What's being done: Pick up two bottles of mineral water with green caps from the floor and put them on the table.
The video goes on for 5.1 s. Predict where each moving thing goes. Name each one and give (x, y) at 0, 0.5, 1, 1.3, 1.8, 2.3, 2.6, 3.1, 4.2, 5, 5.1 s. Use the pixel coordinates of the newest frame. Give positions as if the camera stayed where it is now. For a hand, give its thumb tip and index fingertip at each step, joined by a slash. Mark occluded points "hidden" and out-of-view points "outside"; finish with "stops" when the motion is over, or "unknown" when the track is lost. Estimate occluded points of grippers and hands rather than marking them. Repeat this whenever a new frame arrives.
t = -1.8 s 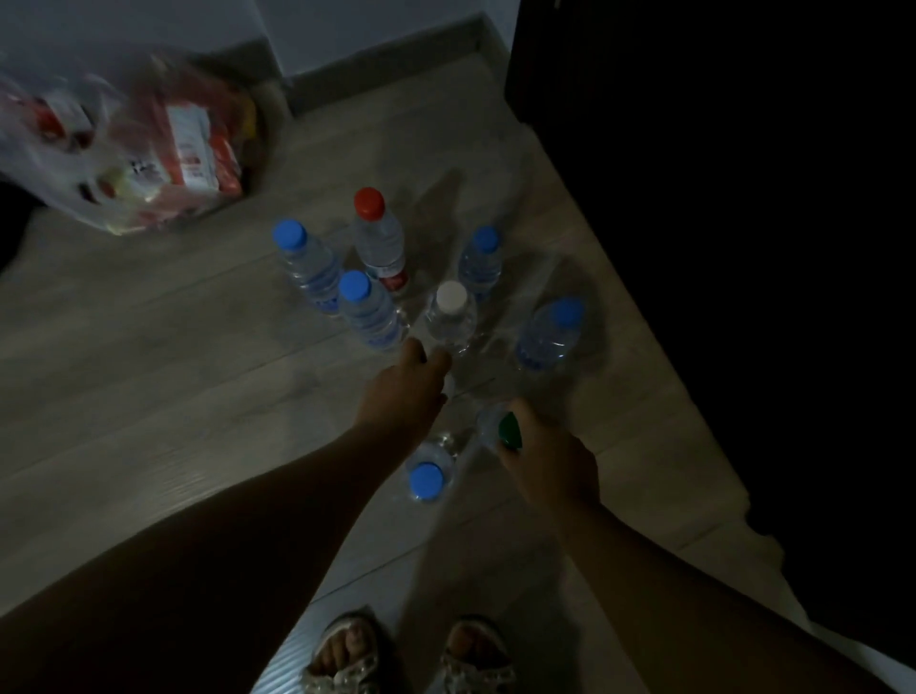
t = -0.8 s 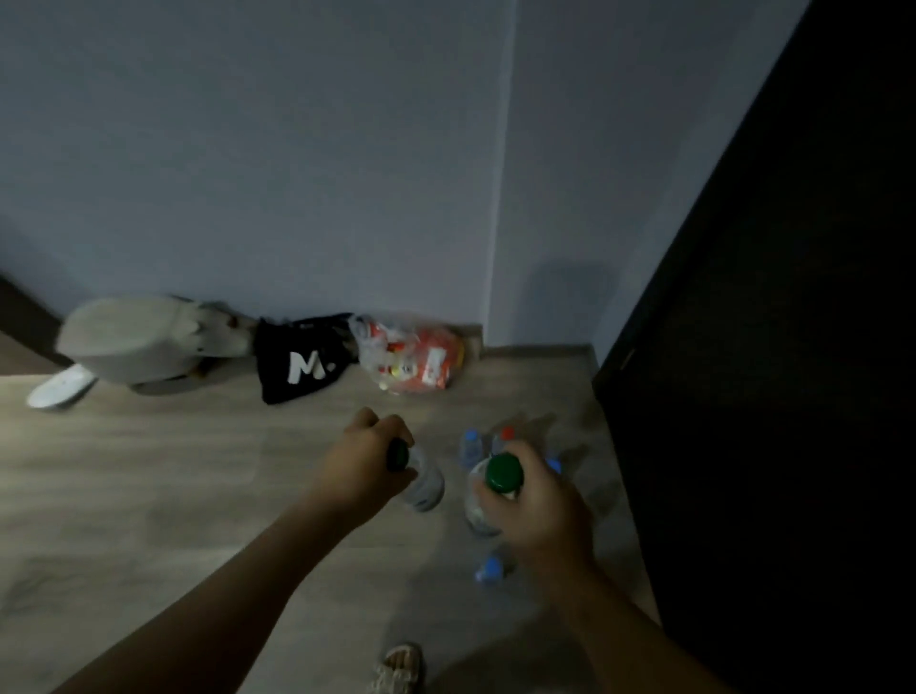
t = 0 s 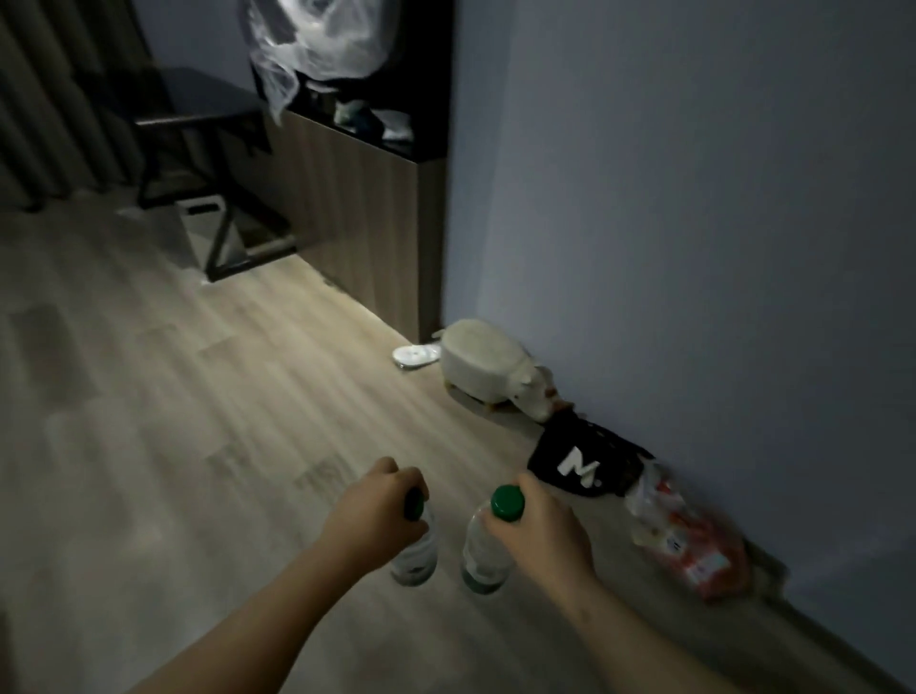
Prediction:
green-capped water bottle: (414, 544) (258, 330) (210, 215) (149, 184) (65, 133) (50, 92) (29, 92) outside (29, 22) (96, 13) (103, 13)
green-capped water bottle: (490, 545) (317, 323) (255, 207) (199, 181) (108, 128) (84, 89) (67, 84) (23, 66) (44, 25) (106, 14) (113, 14)
left hand: (430, 516)/(428, 485) (270, 312)/(266, 297) (209, 201)/(202, 192) (146, 163)/(136, 154) (64, 118)/(58, 108) (48, 82)/(37, 67) (24, 75)/(15, 64) outside (42, 24)/(44, 17) (123, 27)/(121, 19) (131, 27)/(129, 20)
right hand: (484, 506)/(510, 509) (311, 303)/(327, 300) (242, 193)/(252, 190) (179, 160)/(190, 157) (93, 108)/(106, 106) (68, 76)/(70, 70) (51, 70)/(48, 65) (23, 60)/(20, 55) (53, 26)/(53, 22) (129, 26)/(133, 24) (137, 25)/(144, 25)

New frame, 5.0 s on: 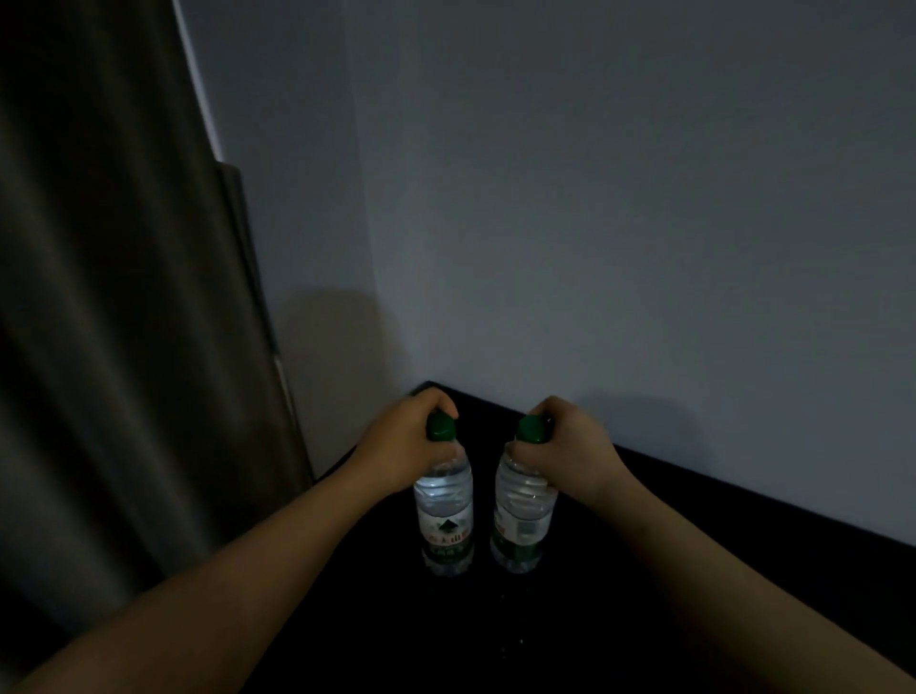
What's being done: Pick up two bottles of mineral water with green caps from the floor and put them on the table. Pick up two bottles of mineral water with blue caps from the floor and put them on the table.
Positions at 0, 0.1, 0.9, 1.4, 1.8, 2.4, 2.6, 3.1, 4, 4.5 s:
green-capped water bottle: (444, 501) (449, 462) (477, 343) (492, 331) (493, 330) (456, 308) (456, 308) hidden hidden hidden
green-capped water bottle: (524, 499) (532, 466) (523, 335) (526, 337) (525, 334) (493, 315) (493, 315) hidden hidden hidden
left hand: (457, 449)/(453, 419) (472, 428)/(460, 399) (507, 342)/(492, 336) (524, 333)/(510, 327) (524, 326)/(512, 317) (571, 307)/(572, 300) (680, 343)/(685, 335) unknown
right hand: (508, 448)/(526, 433) (515, 421)/(538, 411) (547, 337)/(570, 341) (541, 337)/(563, 342) (537, 330)/(560, 335) (607, 328)/(640, 331) (725, 375)/(767, 384) unknown

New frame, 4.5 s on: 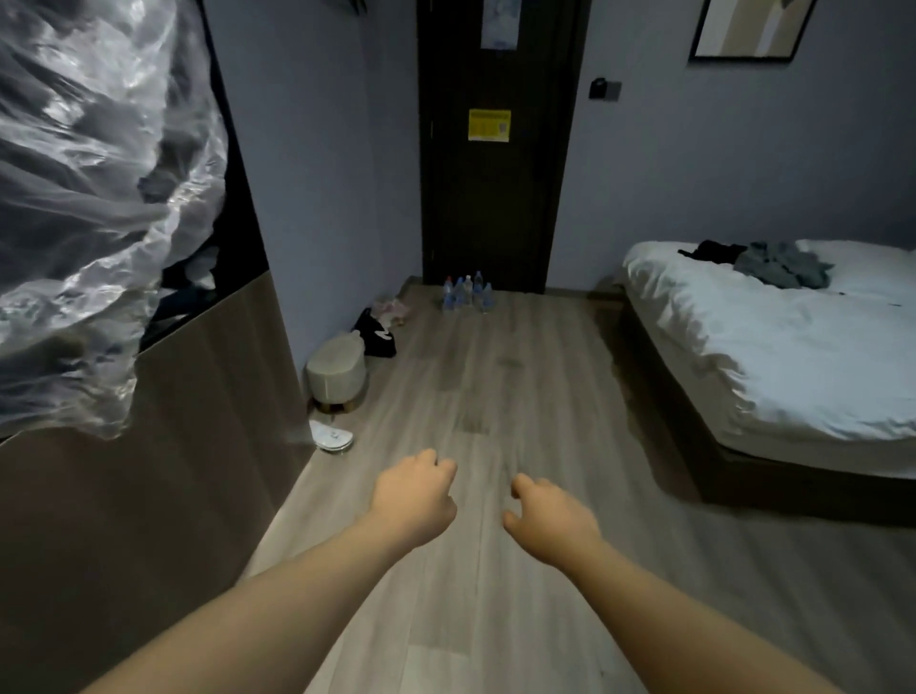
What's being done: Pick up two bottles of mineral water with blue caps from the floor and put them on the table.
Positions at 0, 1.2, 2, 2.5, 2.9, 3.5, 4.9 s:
left hand: (445, 489)/(444, 469) (479, 262)/(474, 262) (487, 239)/(483, 242) (483, 222)/(481, 225) (479, 216)/(476, 219) (471, 244)/(468, 247) (461, 284)/(461, 285)
right hand: (502, 502)/(511, 486) (493, 265)/(499, 268) (500, 237)/(502, 241) (491, 222)/(494, 225) (490, 218)/(491, 221) (486, 242)/(487, 245) (484, 284)/(486, 283)

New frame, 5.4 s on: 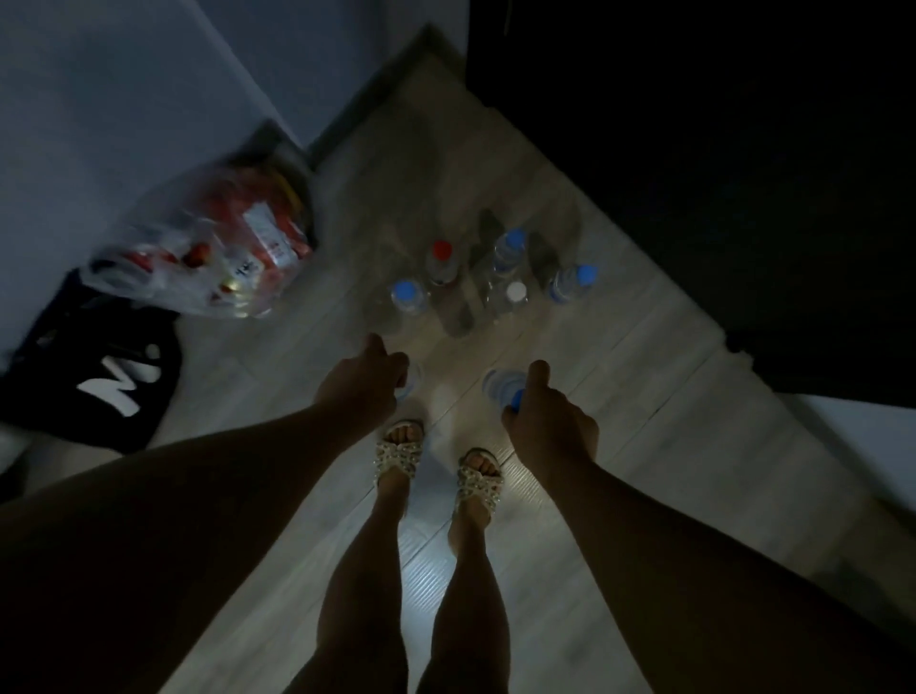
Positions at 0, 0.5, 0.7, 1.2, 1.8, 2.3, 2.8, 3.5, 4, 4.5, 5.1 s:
blue-capped water bottle: (405, 379) (324, 363) (294, 370) outside outside outside outside outside hidden hidden hidden
blue-capped water bottle: (505, 389) (443, 384) (425, 395) outside outside outside outside hidden hidden hidden hidden
left hand: (390, 394)/(395, 376) (265, 380)/(278, 357) (215, 409)/(216, 367) unknown
right hand: (503, 398)/(531, 364) (439, 393)/(478, 321) (406, 408)/(436, 314) unknown

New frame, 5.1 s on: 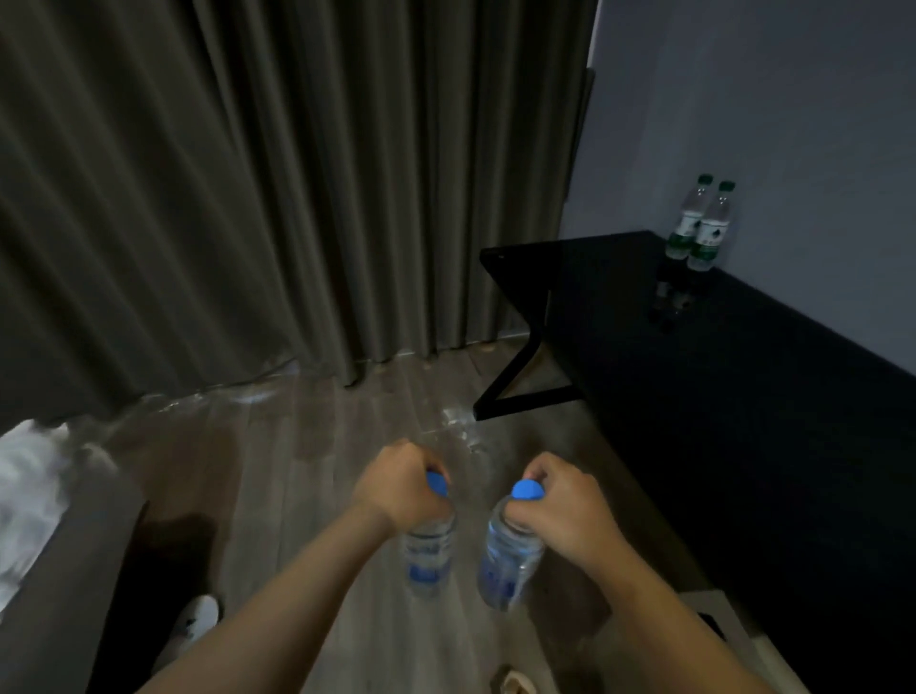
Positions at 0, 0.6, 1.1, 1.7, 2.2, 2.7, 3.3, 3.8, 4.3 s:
blue-capped water bottle: (429, 539) (529, 303) (571, 234) (587, 240) (587, 242) (586, 254) (622, 251) (692, 247) (736, 240)
blue-capped water bottle: (511, 550) (567, 311) (594, 248) (610, 245) (614, 248) (614, 259) (648, 261) (719, 259) (761, 247)
left hand: (444, 498)/(450, 480) (534, 287)/(538, 281) (587, 227)/(592, 216) (607, 235)/(608, 223) (602, 245)/(606, 235) (589, 274)/(595, 250) (623, 272)/(625, 260) (694, 270)/(693, 253) (738, 259)/(733, 245)
right hand: (508, 511)/(527, 499) (562, 305)/(575, 295) (599, 239)/(611, 233) (611, 232)/(626, 233) (615, 238)/(627, 237) (593, 275)/(618, 260) (621, 275)/(650, 268) (690, 269)/(713, 272) (733, 262)/(762, 255)

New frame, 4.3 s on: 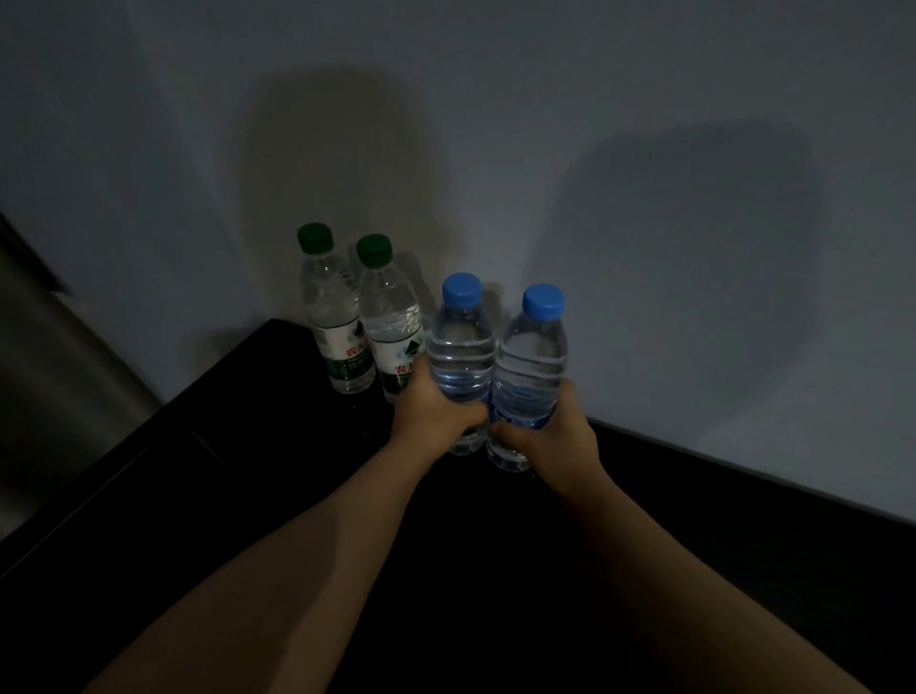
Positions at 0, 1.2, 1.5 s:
left hand: (491, 404)/(454, 357) (509, 505)/(498, 450) (555, 690)/(564, 611)
right hand: (491, 422)/(527, 378) (557, 548)/(591, 485) outside

